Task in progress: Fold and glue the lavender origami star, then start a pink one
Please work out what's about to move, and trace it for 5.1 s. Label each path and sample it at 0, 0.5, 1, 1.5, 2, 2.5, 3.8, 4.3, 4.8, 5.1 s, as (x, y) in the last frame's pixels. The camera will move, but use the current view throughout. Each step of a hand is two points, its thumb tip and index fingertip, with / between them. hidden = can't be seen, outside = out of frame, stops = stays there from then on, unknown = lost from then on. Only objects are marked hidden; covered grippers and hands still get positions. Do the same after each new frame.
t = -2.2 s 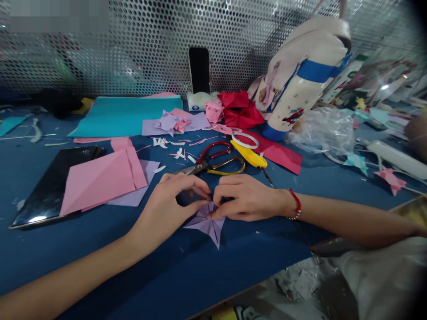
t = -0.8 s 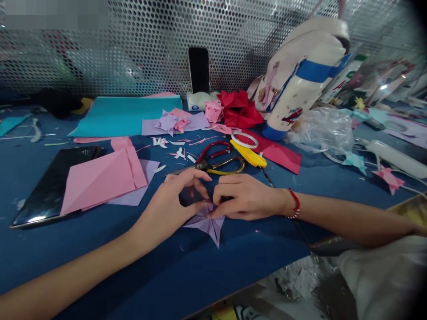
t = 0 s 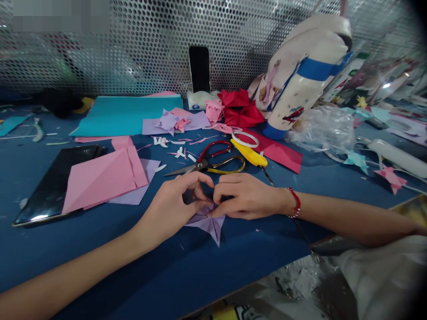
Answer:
left hand: (206, 200)/(212, 189) (206, 194)/(209, 193) (203, 197)/(210, 199) (199, 200)/(208, 195) (204, 200)/(207, 197) (196, 208)/(195, 213) (196, 221)/(214, 219) (195, 219)/(213, 219) stops
right hand: (218, 211)/(209, 216) (217, 210)/(213, 217) (218, 209)/(212, 216) (217, 211)/(209, 217) (210, 212)/(208, 209) (209, 214)/(209, 209) (207, 210)/(207, 199) (206, 208)/(208, 200) (204, 206)/(210, 202) (202, 207)/(210, 202)

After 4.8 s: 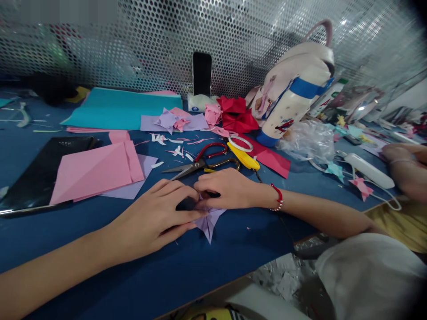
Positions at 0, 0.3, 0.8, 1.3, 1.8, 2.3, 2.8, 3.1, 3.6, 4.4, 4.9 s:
lavender origami star: (207, 217) (208, 217) (205, 216) (203, 217) (202, 216) (201, 218) (198, 218) (197, 217) (203, 221) (200, 218) (200, 218)
left hand: (189, 217)/(203, 221) (189, 216)/(205, 219) (198, 196)/(196, 200) (200, 194)/(200, 199) (203, 198)/(198, 200) (202, 200)/(200, 201) (201, 201)/(197, 201) (201, 201)/(198, 201) (200, 203)/(196, 200) (197, 201)/(192, 202) (197, 199)/(195, 203)
right hand: (199, 204)/(205, 201) (196, 206)/(205, 201) (192, 209)/(207, 199) (201, 205)/(208, 199) (202, 205)/(208, 198) (199, 211)/(209, 197) (205, 202)/(207, 197) (203, 199)/(208, 197) (202, 198)/(206, 200) (201, 206)/(205, 201) (206, 203)/(204, 202)

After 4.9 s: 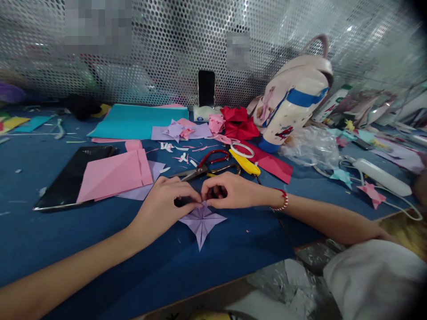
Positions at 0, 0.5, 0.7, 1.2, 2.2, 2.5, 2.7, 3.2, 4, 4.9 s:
lavender origami star: (202, 220) (201, 220) (203, 220) (203, 220) (204, 217) (206, 215) (206, 215) (214, 213) (210, 202) (213, 211)
left hand: (200, 201)/(198, 206) (199, 199)/(200, 205) (199, 202)/(199, 205) (200, 202)/(197, 204) (197, 205)/(195, 202) (195, 203)/(195, 200) (195, 200)/(197, 199) (196, 200)/(203, 208) (179, 193)/(200, 194) (183, 216)/(211, 210)
right hand: (207, 205)/(206, 205) (206, 204)/(207, 203) (207, 201)/(208, 203) (207, 199)/(208, 202) (207, 202)/(207, 199) (207, 199)/(205, 199) (207, 197)/(207, 199) (206, 197)/(208, 202) (209, 185)/(208, 189) (211, 192)/(213, 196)

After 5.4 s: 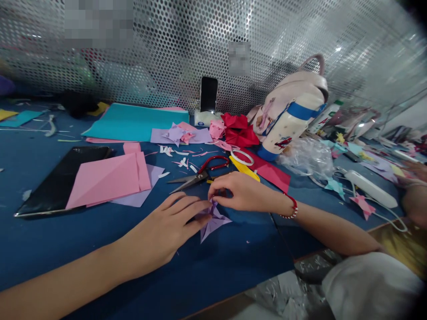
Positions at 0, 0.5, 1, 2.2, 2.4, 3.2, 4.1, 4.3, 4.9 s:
lavender origami star: (213, 219) (213, 219) (213, 221) (214, 221) (215, 221) (215, 222) (207, 226) (208, 225) (203, 229)
left hand: (178, 229)/(212, 219) (186, 229)/(212, 221) (178, 231)/(212, 221) (181, 232)/(213, 220) (179, 233)/(213, 221) (182, 235)/(214, 221) (201, 208)/(196, 212) (199, 209)/(193, 214) (195, 211)/(195, 215)
right hand: (214, 199)/(210, 202) (213, 196)/(212, 203) (214, 195)/(217, 201) (212, 197)/(215, 203) (212, 196)/(216, 203) (210, 198)/(214, 204) (199, 204)/(199, 210) (198, 206)/(199, 211) (199, 206)/(204, 209)

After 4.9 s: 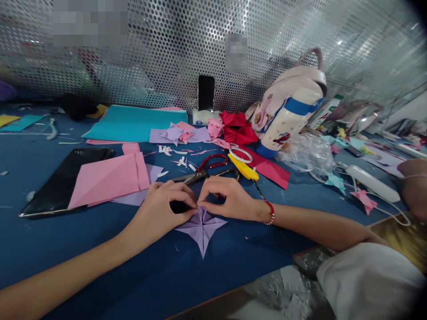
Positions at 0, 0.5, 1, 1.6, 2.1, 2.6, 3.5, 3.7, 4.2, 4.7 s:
right hand: (197, 204)/(202, 207) (195, 204)/(203, 209) (196, 206)/(203, 209) (195, 208)/(206, 210) (198, 207)/(203, 208) (200, 217)/(201, 211) (194, 211)/(197, 208) (194, 211)/(197, 210) (193, 210)/(197, 206) (196, 207)/(199, 206)

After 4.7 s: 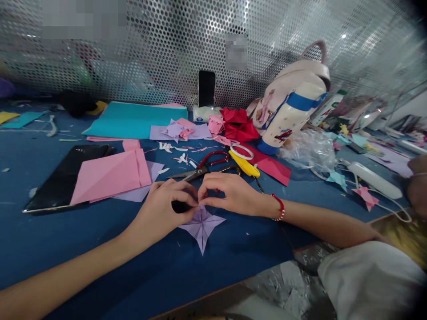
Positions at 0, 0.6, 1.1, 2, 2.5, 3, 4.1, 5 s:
right hand: (197, 203)/(200, 202) (195, 206)/(199, 204) (196, 204)/(201, 206) (199, 204)/(201, 205) (197, 204)/(201, 203) (201, 210)/(200, 207) (198, 214)/(201, 208) (198, 214)/(201, 208)

